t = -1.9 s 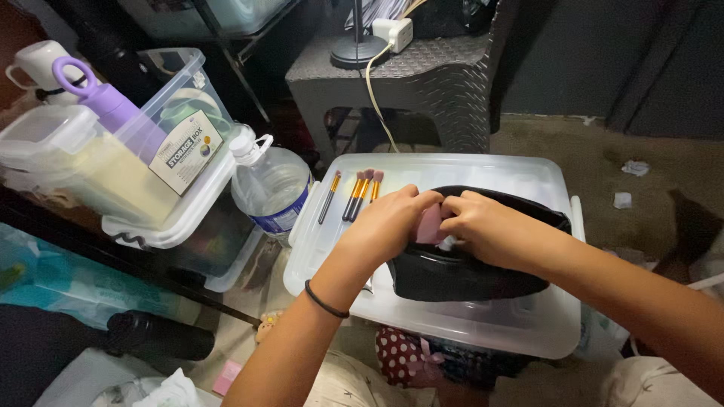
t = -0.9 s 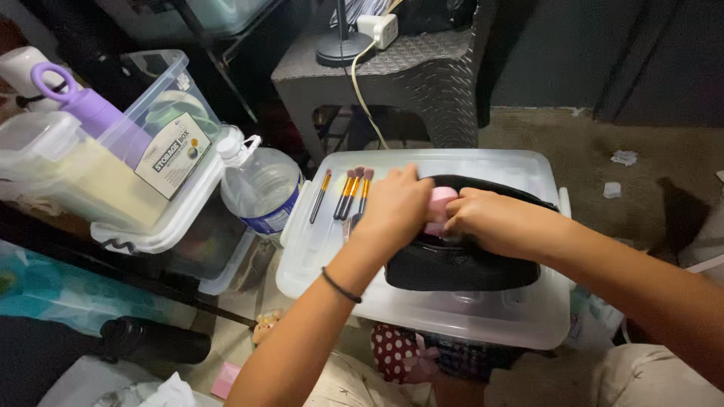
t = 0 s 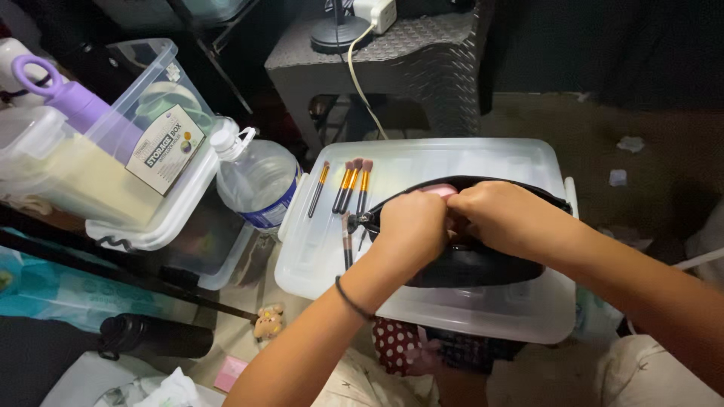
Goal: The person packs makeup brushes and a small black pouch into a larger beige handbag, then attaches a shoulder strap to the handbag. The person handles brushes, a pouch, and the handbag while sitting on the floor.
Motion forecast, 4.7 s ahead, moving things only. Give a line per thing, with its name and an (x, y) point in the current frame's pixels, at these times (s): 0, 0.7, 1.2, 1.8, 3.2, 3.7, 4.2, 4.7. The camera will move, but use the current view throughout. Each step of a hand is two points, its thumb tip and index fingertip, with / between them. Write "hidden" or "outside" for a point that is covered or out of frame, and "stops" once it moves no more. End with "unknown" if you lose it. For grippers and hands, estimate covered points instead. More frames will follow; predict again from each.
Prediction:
black zip pouch: (469, 249) (463, 241) (461, 247) (436, 242) (454, 237) (457, 234) (442, 242) (437, 244)
pink cosmetic case: (439, 194) (435, 198) (423, 212) hidden (406, 211) (410, 212) (418, 205) (427, 197)
rose-gold and black makeup brush: (346, 241) (346, 241) (346, 241) (302, 239) (403, 246) hidden hidden hidden
white eyelash curler: (348, 270) (348, 270) (348, 270) (348, 270) (348, 270) (348, 270) (348, 270) (328, 247)
left hand: (444, 227)/(436, 223) (453, 224)/(423, 224) (439, 277)/(446, 253) (362, 259)/(357, 242) (418, 273)/(410, 257) (418, 278)/(410, 260) (343, 244)/(338, 241) (339, 255)/(334, 258)
right hand: (463, 226)/(456, 218) (475, 223)/(453, 214) (437, 212)/(416, 194) (369, 203)/(348, 175) (417, 226)/(412, 218) (455, 250)/(424, 227) (405, 217)/(386, 195) (391, 216)/(381, 190)

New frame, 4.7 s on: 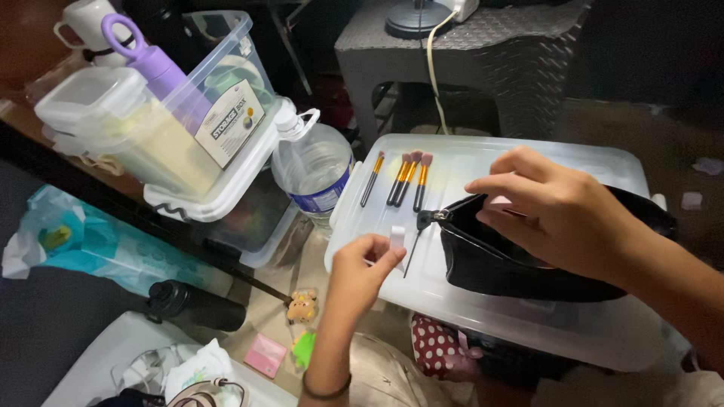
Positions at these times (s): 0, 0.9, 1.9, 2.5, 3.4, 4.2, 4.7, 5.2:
black zip pouch: (534, 254) (538, 252) (543, 254) (547, 252) (552, 255) (529, 253) (534, 250) (534, 250)
white eyelash curler: (396, 241) (554, 209) hidden hidden hidden hidden hidden hidden
thin black makeup applicator: (411, 256) (411, 256) (411, 256) (417, 242) (405, 238) hidden hidden hidden
left hand: (403, 251)/(395, 253) (511, 305)/(521, 290) (417, 263)/(417, 253) (413, 257)/(410, 255) (402, 240)/(397, 238) (503, 298)/(511, 284) (501, 290)/(510, 268) (420, 175)/(374, 171)
right hand: (481, 218)/(473, 189) (547, 240)/(523, 211) (486, 251)/(496, 248) (498, 241)/(490, 237) (501, 226)/(496, 217) (537, 276)/(544, 253) (548, 251)/(530, 237) (529, 232)/(522, 216)

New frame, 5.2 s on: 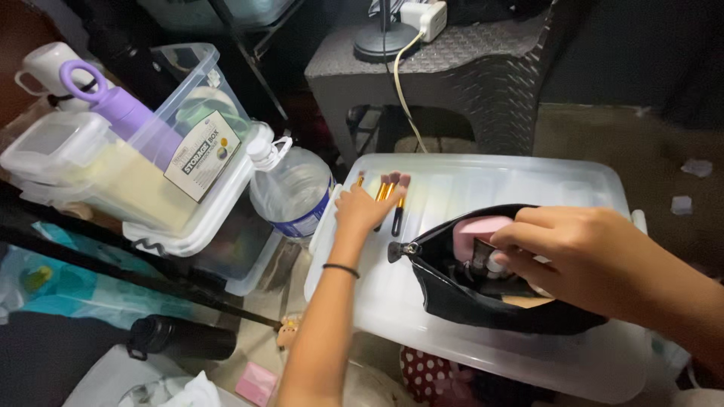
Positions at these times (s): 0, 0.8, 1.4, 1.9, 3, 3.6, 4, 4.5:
black zip pouch: (511, 277) (520, 284) (525, 285) (525, 285) (531, 278) (525, 270) (530, 278) (541, 304)
bunch of gold and black makeup brushes: (388, 198) (389, 193) (351, 178) (435, 188) (625, 142) (493, 285) (506, 293) (518, 304)
left hand: (403, 195)/(357, 191) (391, 217)/(381, 208) (363, 177)/(362, 162) (453, 158)/(448, 153) (520, 328)/(519, 299) (501, 338)/(499, 334) (504, 329)/(502, 323) (502, 346)/(484, 257)
right hand: (503, 262)/(496, 244) (499, 268)/(490, 252) (556, 230)/(544, 202) (555, 205)/(509, 214) (584, 133)/(560, 145) (500, 307)/(506, 298) (508, 312)/(516, 300) (555, 278)/(537, 260)

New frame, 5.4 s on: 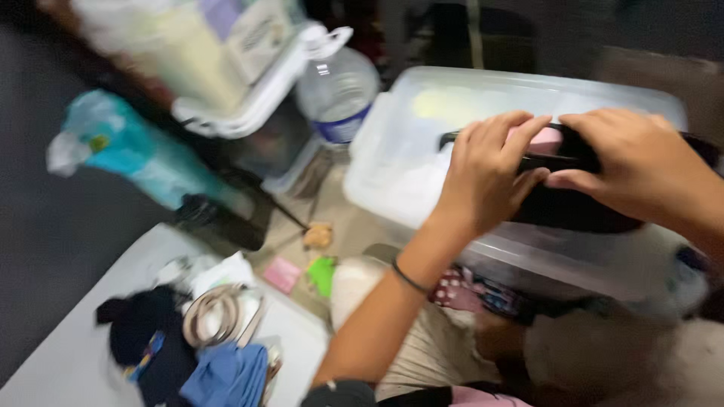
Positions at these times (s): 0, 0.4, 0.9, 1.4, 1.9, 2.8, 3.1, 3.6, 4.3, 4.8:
pink cosmetic case: (541, 140) (536, 141) (530, 142) (544, 147) (555, 138) (538, 133) (528, 130) hidden hidden hidden
left hand: (537, 175)/(539, 122) (408, 204)/(411, 196) (523, 175)/(519, 110) (553, 160)/(564, 130) (545, 181)/(560, 138) (528, 185)/(519, 158) (500, 176)/(506, 149) (484, 153)/(476, 131) (484, 150)/(475, 130) (478, 150)/(471, 136)
right hand: (551, 183)/(564, 124) (521, 161)/(531, 138) (565, 159)/(553, 132) (557, 166)/(560, 157) (637, 135)/(623, 120) (554, 148)/(528, 120) (539, 149)/(511, 127) (529, 158)/(504, 137) (507, 151)/(506, 152) (514, 142)/(523, 153)

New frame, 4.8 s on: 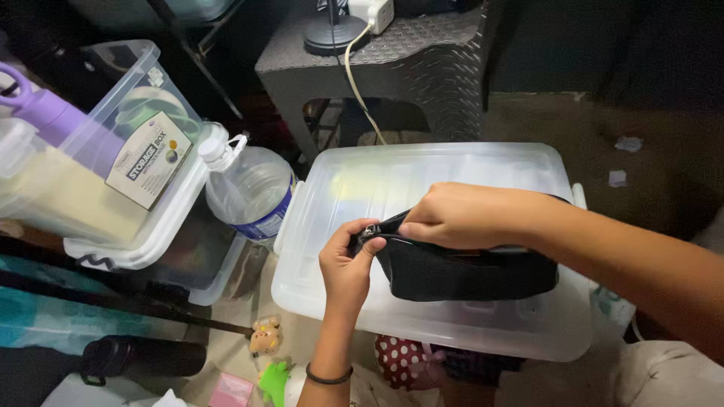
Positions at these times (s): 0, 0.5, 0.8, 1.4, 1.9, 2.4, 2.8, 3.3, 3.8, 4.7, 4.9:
black zip pouch: (473, 254) (478, 264) (469, 274) (490, 284) (489, 284) (457, 300) (465, 284) (461, 276) (467, 290) (451, 279) (460, 301)
left hand: (383, 240)/(374, 226) (425, 288)/(402, 239) (439, 321)/(443, 312) (435, 261)/(422, 244) (432, 241)/(422, 234) (367, 237)/(348, 218) (352, 228)/(344, 215) (343, 228)/(347, 211) (358, 222)/(370, 214) (343, 225)/(341, 214) (358, 220)/(307, 200)
right hand: (410, 233)/(423, 238) (451, 226)/(433, 215) (454, 253)/(435, 231) (466, 209)/(457, 196) (446, 246)/(434, 236) (428, 245)/(420, 224) (360, 254)/(362, 228) (381, 223)/(406, 235) (366, 228)/(398, 234) (595, 172)/(615, 158) (517, 236)/(516, 171)

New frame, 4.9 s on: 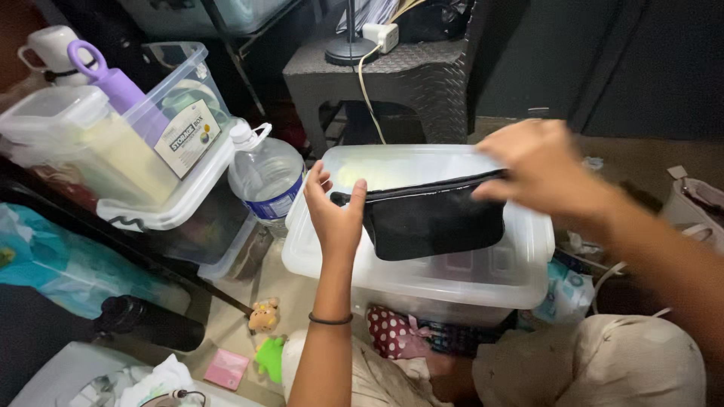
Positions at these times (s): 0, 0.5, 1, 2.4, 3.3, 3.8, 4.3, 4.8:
black zip pouch: (436, 217) (434, 228) (469, 225) outside outside outside outside hidden
beige handbag: (696, 215) (696, 215) (696, 215) (696, 215) outside outside outside (443, 215)
left hand: (359, 187)/(319, 168) (399, 225)/(376, 194) (470, 280)/(465, 268) (603, 239)/(598, 233) (608, 301)/(595, 274) (580, 246)/(575, 236) (624, 132)/(608, 150) (396, 178)/(399, 183)
right hand: (483, 199)/(483, 150) (449, 209)/(454, 191) (519, 226)/(526, 207) (687, 270)/(673, 250) outside outside outside (439, 212)/(457, 206)

